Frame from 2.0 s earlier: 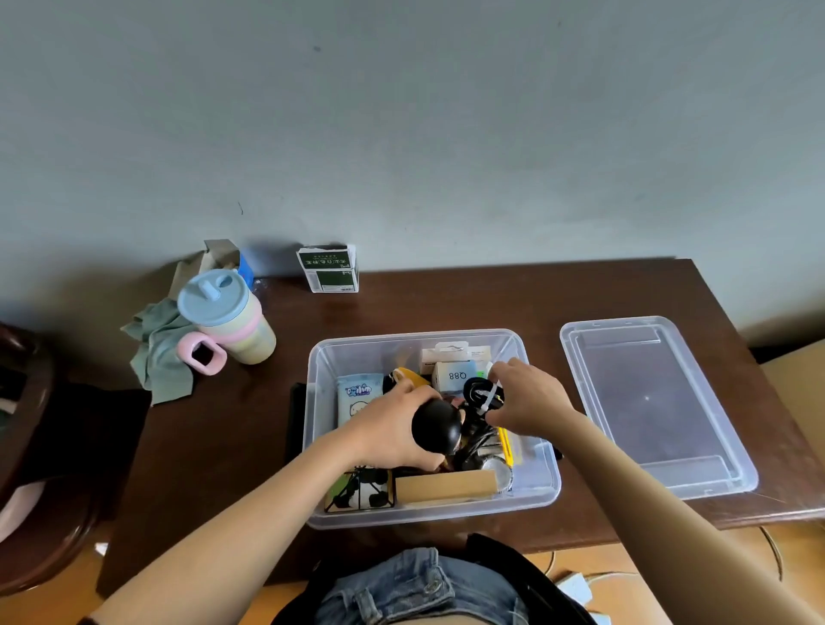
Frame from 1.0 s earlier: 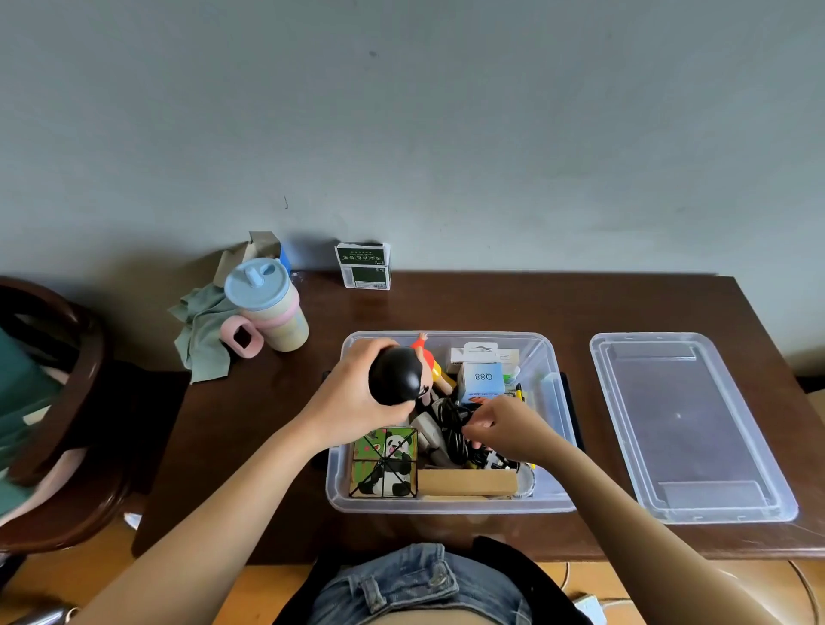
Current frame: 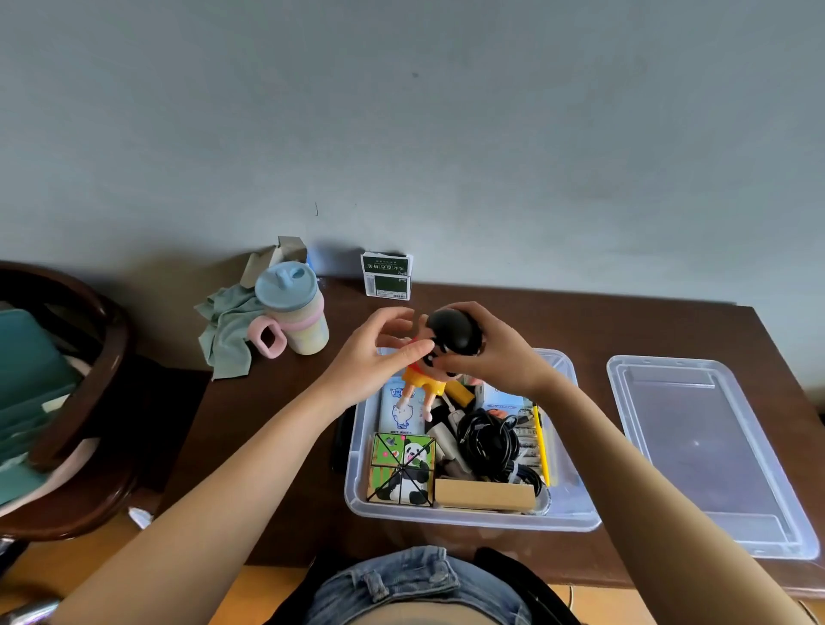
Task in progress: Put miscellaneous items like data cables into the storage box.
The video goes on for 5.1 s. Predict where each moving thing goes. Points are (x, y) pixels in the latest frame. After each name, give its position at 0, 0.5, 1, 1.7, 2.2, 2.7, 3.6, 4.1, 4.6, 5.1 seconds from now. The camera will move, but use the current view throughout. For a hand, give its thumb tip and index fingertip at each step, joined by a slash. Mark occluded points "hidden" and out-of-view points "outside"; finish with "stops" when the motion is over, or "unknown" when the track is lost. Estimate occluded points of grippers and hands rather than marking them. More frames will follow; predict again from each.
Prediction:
black-haired cartoon boy figurine: (438, 354) (427, 375) (402, 391) (404, 393) (410, 393) (401, 386) stops
coiled black cable: (487, 442) (487, 442) (487, 442) (487, 442) (487, 442) (502, 427) (444, 387) (415, 445) (415, 463) (407, 459)
left hand: (425, 345)/(417, 316) (376, 390)/(392, 376) (381, 382)/(390, 360) (391, 373)/(413, 347) (405, 377)/(419, 353) (465, 418)/(466, 418) (410, 396)/(416, 387) (395, 427)/(426, 413) (411, 430)/(431, 412) (407, 433)/(427, 421)
right hand: (434, 359)/(439, 313) (425, 391)/(430, 342) (401, 408)/(399, 355) (423, 404)/(410, 403) (475, 407)/(457, 406) (493, 438)/(518, 442) (506, 425)/(498, 430) (442, 408)/(434, 377) (426, 416)/(430, 387) (434, 394)/(437, 388)

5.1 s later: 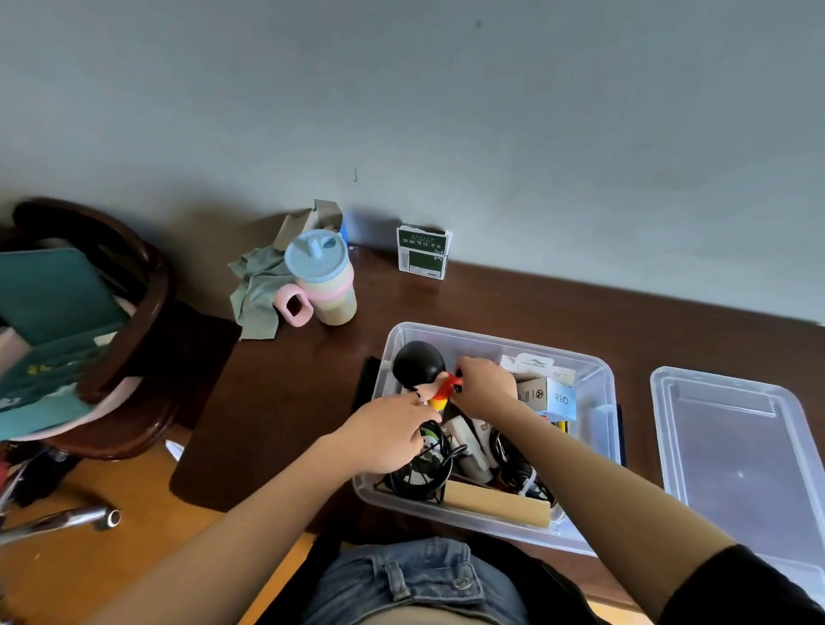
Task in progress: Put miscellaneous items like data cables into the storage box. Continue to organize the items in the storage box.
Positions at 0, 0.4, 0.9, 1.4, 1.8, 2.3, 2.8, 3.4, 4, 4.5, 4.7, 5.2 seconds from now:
black-haired cartoon boy figurine: (424, 374) (439, 377) (432, 380) (433, 382) (436, 385) (434, 382) (433, 380) (439, 383) (440, 376) stops
coiled black cable: (420, 460) (420, 460) (420, 460) (420, 460) (420, 460) (420, 460) (420, 460) (420, 460) (420, 460) (420, 454) (431, 428) (481, 382)
yellow tape measure: (481, 382) (481, 382) (481, 382) (481, 382) (481, 382) hidden hidden (536, 457) (557, 455) (580, 453) stops
white gadget with wrist loop: (485, 441) (485, 441) (485, 441) (485, 441) (485, 441) (485, 441) (485, 441) (485, 441) (499, 459) (492, 457) (469, 446) (478, 444)
left hand: (423, 424)/(445, 414) (447, 368)/(448, 349) (429, 389)/(438, 352) (423, 370)/(453, 347) (416, 377)/(451, 350) (419, 377)/(446, 372) (420, 381)/(447, 374) (431, 383)/(451, 377) (446, 403)/(453, 406) (424, 421)/(444, 417) (438, 404)/(453, 399) (488, 375)/(494, 353)
right hand: (456, 384)/(461, 377) (464, 371)/(467, 362) (473, 373)/(477, 369) (473, 378)/(475, 371) (568, 475)/(563, 461) (466, 393)/(466, 380) (483, 392)/(482, 378) (540, 471)/(536, 445) (491, 431)/(488, 423) (468, 427)/(456, 418) (468, 447)/(460, 425) (468, 450)/(465, 409)

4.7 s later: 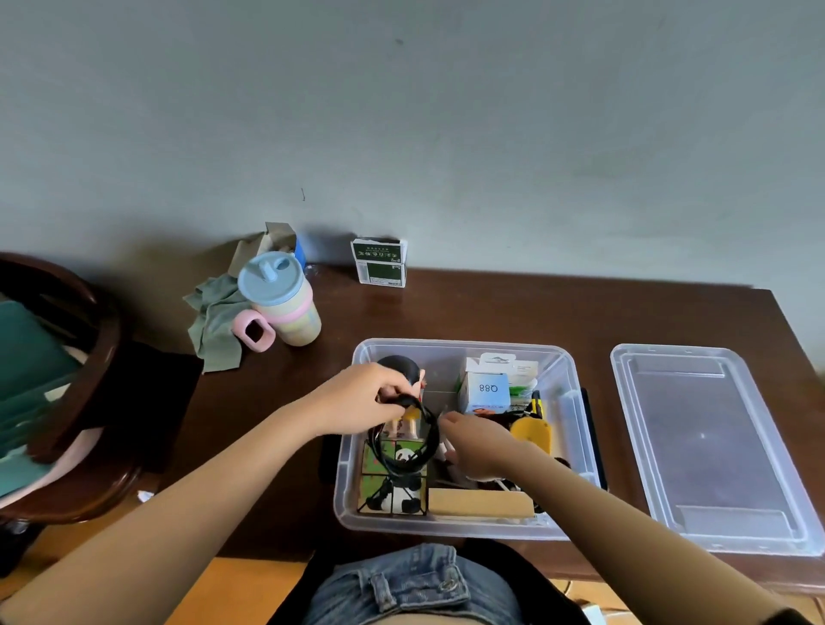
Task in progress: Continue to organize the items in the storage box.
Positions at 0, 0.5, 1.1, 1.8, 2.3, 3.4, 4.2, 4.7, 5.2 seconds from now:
coiled black cable: (402, 434) (446, 382) (454, 390) (455, 396) (452, 396) (443, 390) hidden hidden hidden
coiled black cable: (499, 426) (499, 426) (499, 426) (499, 426) hidden (506, 431) (509, 387) (458, 385) (434, 383)
white gadget with wrist loop: (446, 447) (458, 443) (461, 446) (470, 448) (473, 445) (478, 458) stops
left hand: (408, 409)/(422, 402) (453, 374)/(458, 352) (456, 397)/(454, 366) (458, 393)/(454, 366) (441, 398)/(449, 371) (455, 419)/(461, 395) (475, 386)/(482, 383) (436, 392)/(444, 396) (433, 384)/(426, 404)
right hand: (445, 448)/(435, 428) (445, 451)/(438, 411) (440, 443)/(449, 432) (461, 460)/(461, 433) (457, 438)/(459, 435) (515, 430)/(520, 427) (522, 378)/(508, 389) (472, 397)/(466, 410) (456, 399)/(457, 377)

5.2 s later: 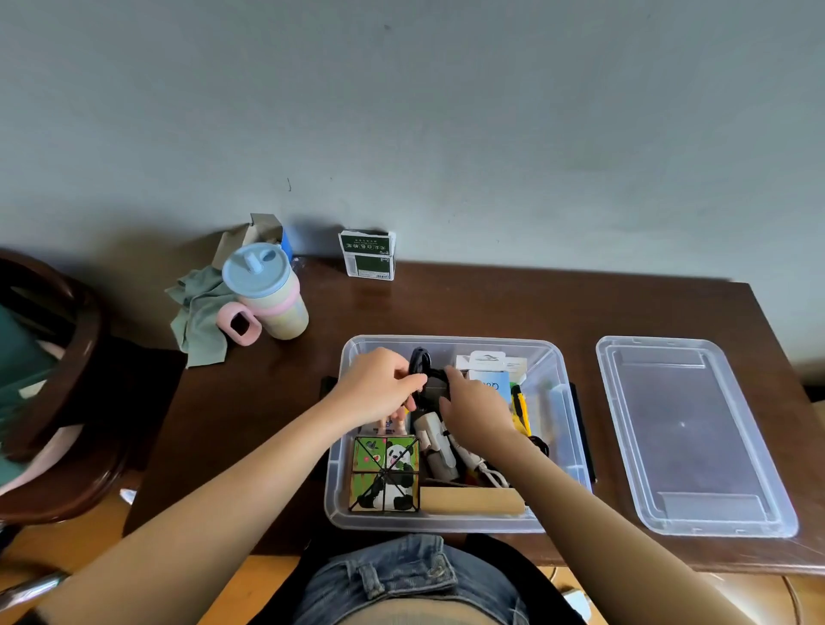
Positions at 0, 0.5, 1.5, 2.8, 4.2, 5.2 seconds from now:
coiled black cable: (423, 375) (445, 385) (442, 382) (450, 399) (447, 392) (460, 388)
white handheld mini fan: (434, 447) (434, 447) (458, 448) (449, 463) (436, 470) (457, 465)
white gadget with wrist loop: (467, 451) (455, 429) (481, 427) (473, 421) hidden (529, 434)
left hand: (422, 375)/(415, 396) (446, 383)/(434, 405) (440, 380)/(431, 395) (431, 396)/(430, 366) (445, 405)/(433, 410) (435, 454)/(456, 440)
right hand: (445, 391)/(446, 369) (451, 432)/(448, 418) (467, 455)/(461, 418) (470, 463)/(463, 434) (460, 430)/(452, 426) (517, 443)/(525, 425)

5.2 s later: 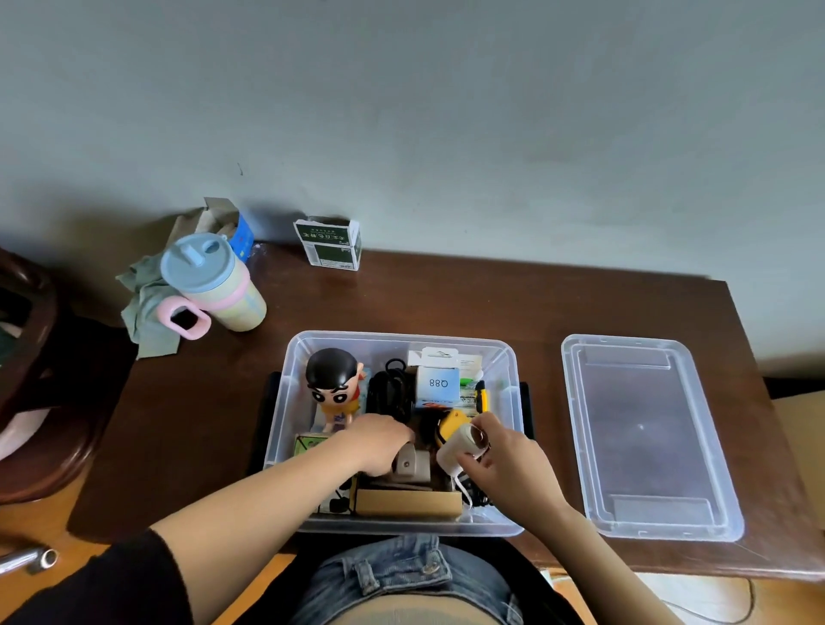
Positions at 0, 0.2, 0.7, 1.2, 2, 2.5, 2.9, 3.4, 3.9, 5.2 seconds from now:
white handheld mini fan: (407, 464) (409, 463) (414, 455) (393, 414) (389, 428) (407, 439) (415, 432) (401, 454) hidden hidden
white gadget with wrist loop: (460, 448) (457, 449) (455, 444) (460, 433) (450, 430) (447, 434) (459, 437) (458, 435) (457, 448) (456, 423)
left hand: (384, 454)/(408, 439) (379, 452)/(385, 449) (406, 456)/(398, 443) (395, 423)/(389, 413) (392, 433)/(383, 413) (408, 440)/(389, 433) (423, 429)/(393, 430) (404, 456)/(384, 444) (437, 416)/(443, 413) (440, 451)/(454, 465)
right hand: (460, 449)/(471, 430) (457, 444)/(465, 426) (453, 433)/(461, 418) (464, 424)/(469, 412) (458, 448)/(447, 426) (458, 439)/(455, 428) (473, 444)/(463, 427) (472, 442)/(466, 431) (474, 454)/(457, 427) (463, 436)/(462, 420)

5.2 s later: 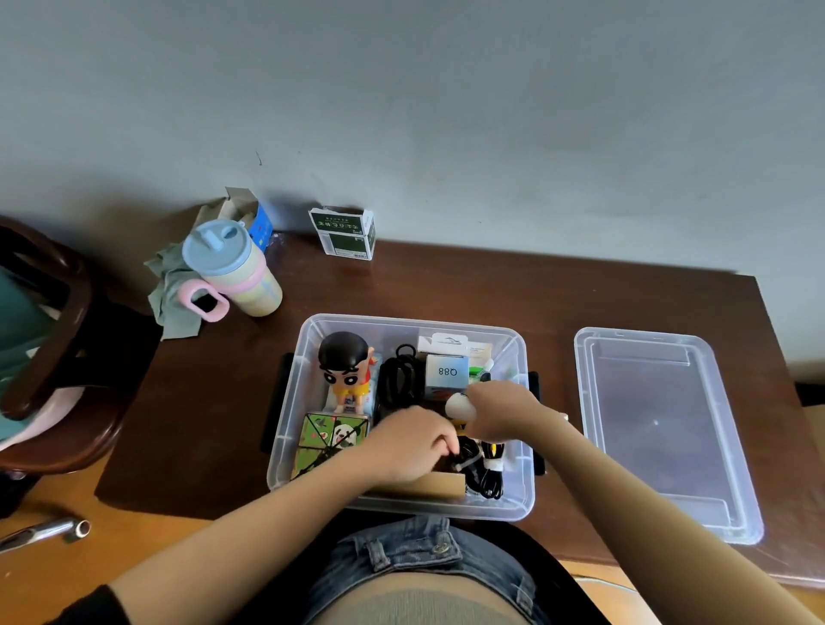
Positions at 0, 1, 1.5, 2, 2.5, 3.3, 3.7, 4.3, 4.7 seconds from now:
white handheld mini fan: hidden (401, 441) (399, 440) (392, 428) (397, 398) (441, 403) (447, 403) stops
white gadget with wrist loop: (462, 410) (429, 434) (429, 431) (424, 434) (439, 449) (452, 452) stops
small blue Q88 box: (447, 371) (447, 371) (447, 371) (447, 371) (447, 371) (447, 371) (476, 376) (471, 375) (460, 373)
left hand: (444, 435)/(458, 450) (401, 452)/(406, 445) (389, 452)/(390, 441) (402, 447)/(385, 437) (415, 410)/(398, 401) (454, 415)/(445, 393) (428, 398)/(487, 377) (446, 416)/(460, 371) (450, 414)/(439, 399)
right hand: (468, 422)/(467, 407) (443, 436)/(439, 427) (445, 434)/(417, 421) (426, 443)/(418, 422) (435, 452)/(430, 438) (450, 459)/(442, 444) (452, 457)/(442, 441) (453, 457)/(435, 438) (449, 456)/(443, 439)

